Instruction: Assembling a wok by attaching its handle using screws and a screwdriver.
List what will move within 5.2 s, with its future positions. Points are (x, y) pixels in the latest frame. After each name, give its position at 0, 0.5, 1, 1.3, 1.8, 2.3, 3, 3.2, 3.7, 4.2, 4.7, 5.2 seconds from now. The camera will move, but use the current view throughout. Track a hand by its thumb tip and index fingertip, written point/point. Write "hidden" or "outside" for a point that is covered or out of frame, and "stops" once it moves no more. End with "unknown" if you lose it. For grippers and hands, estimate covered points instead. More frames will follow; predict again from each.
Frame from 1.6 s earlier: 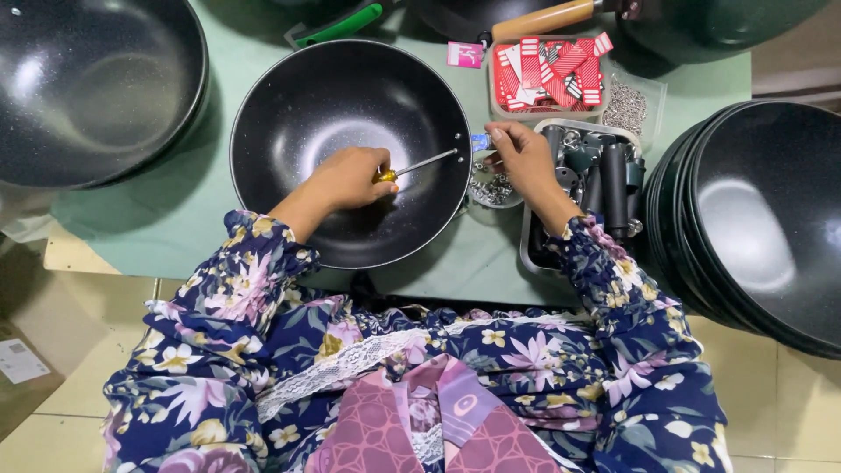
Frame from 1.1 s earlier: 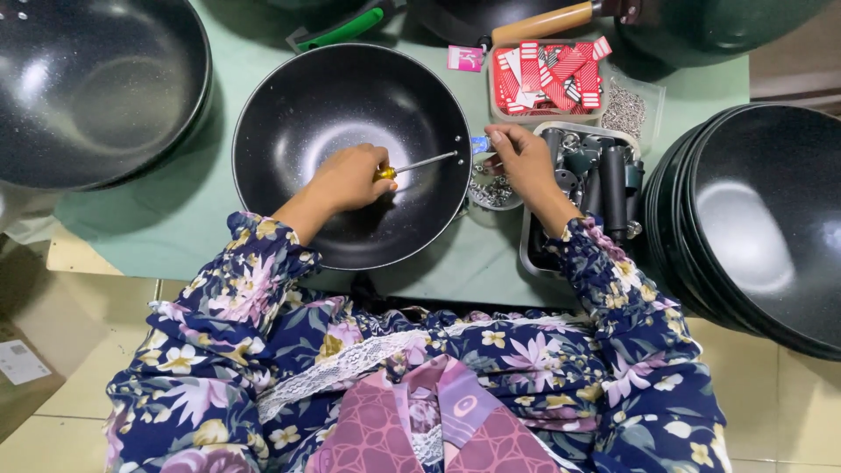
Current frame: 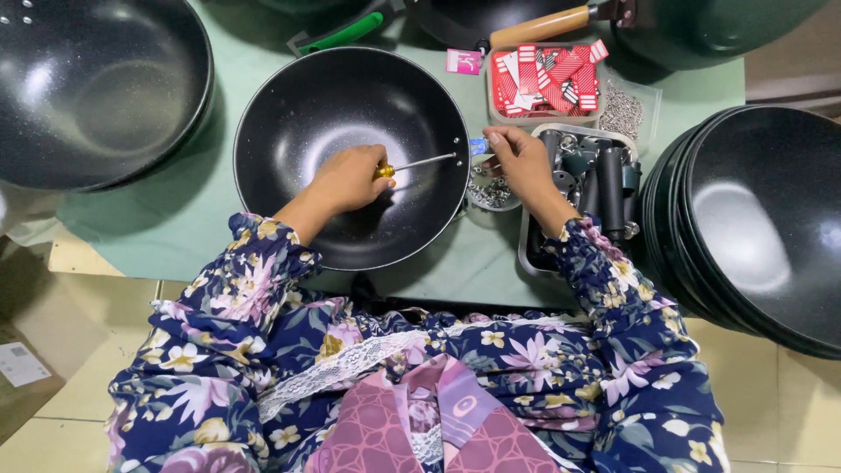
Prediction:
yellow-handled screwdriver: (393, 169) (388, 190) (377, 176) (368, 180) (387, 179) (394, 179) (395, 166) stops
left hand: (389, 183)/(381, 169) (387, 179)/(382, 178) (379, 192)/(373, 177) (364, 196)/(352, 182) (378, 195)/(373, 178) (381, 195)/(380, 177) (380, 176)/(378, 163) (382, 180)/(384, 160) (386, 179)/(383, 161) (383, 180)/(381, 159) (382, 180)/(375, 163) (382, 177)/(374, 165)

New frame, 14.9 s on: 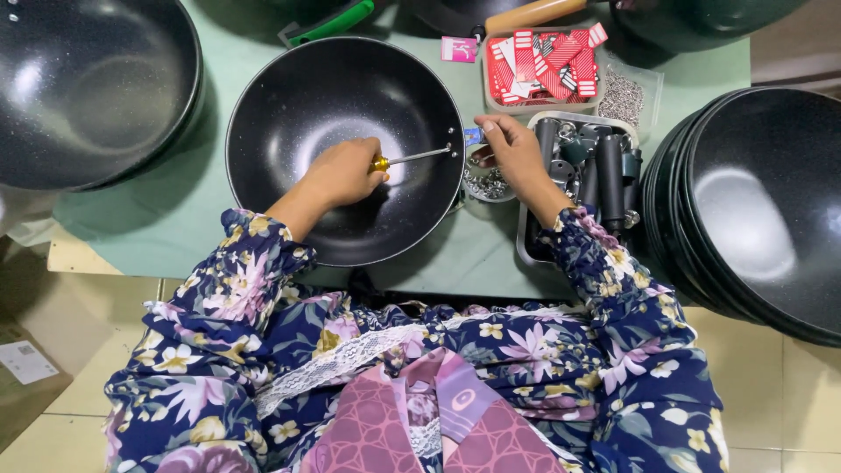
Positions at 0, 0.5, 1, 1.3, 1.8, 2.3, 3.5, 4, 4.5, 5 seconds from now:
yellow-handled screwdriver: (388, 163) (387, 162) (400, 152) (471, 178) (567, 251) (593, 222) hidden hidden (587, 261) (587, 261)
black wok handle: (547, 135) (547, 135) (547, 135) (547, 135) (547, 135) (547, 135) (543, 133) (540, 133) (560, 115) (556, 108)
small metal wrench: (478, 148) (479, 148) (492, 134) (534, 129) (560, 211) hidden hidden hidden hidden hidden
left hand: (381, 176)/(374, 162) (380, 174)/(374, 161) (391, 156)/(378, 140) (448, 153)/(433, 146) (536, 200)/(522, 204) (555, 196)/(544, 173) (515, 225)/(524, 204) (475, 225)/(484, 196) (452, 223)/(456, 202) (453, 217)/(447, 198)
right hand: (489, 122)/(478, 117) (489, 122)/(479, 117) (499, 119)/(492, 113) (541, 114)/(533, 103) (556, 187)/(550, 197) (559, 191)/(557, 176) (538, 150)/(553, 134) (538, 136)/(554, 122) (549, 127)/(567, 107) (593, 99)/(612, 67)

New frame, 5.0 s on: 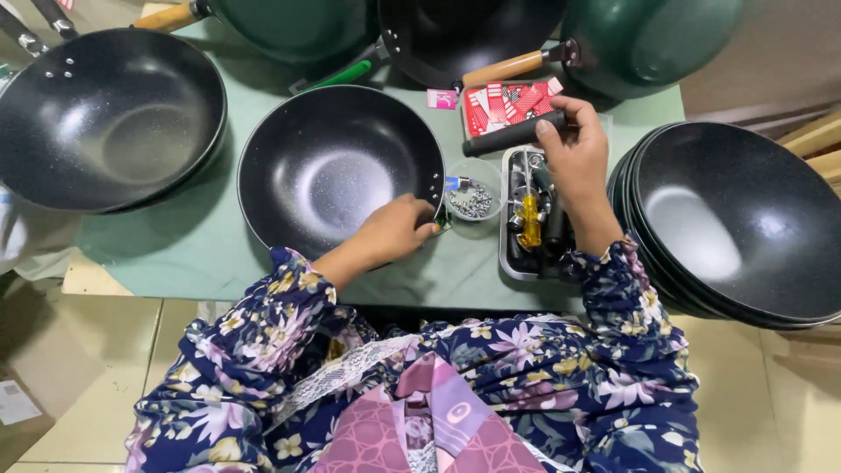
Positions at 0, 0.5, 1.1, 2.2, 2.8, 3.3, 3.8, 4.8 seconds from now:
black wok handle: (515, 134) (426, 162) (422, 150) (430, 154) (455, 164) (499, 171) (503, 189) (510, 174)
left hand: (435, 227)/(431, 213) (428, 157)/(419, 135) (411, 137)/(400, 117) (407, 141)/(394, 124) (445, 172)/(439, 142) (441, 197)/(442, 171) (444, 212)/(447, 183) (442, 217)/(445, 182)
right hand: (541, 124)/(553, 100) (435, 194)/(437, 162) (438, 180)/(441, 150) (446, 181)/(449, 148) (450, 183)/(457, 154) (514, 189)/(508, 164) (515, 207)/(511, 189) (519, 191)/(502, 171)

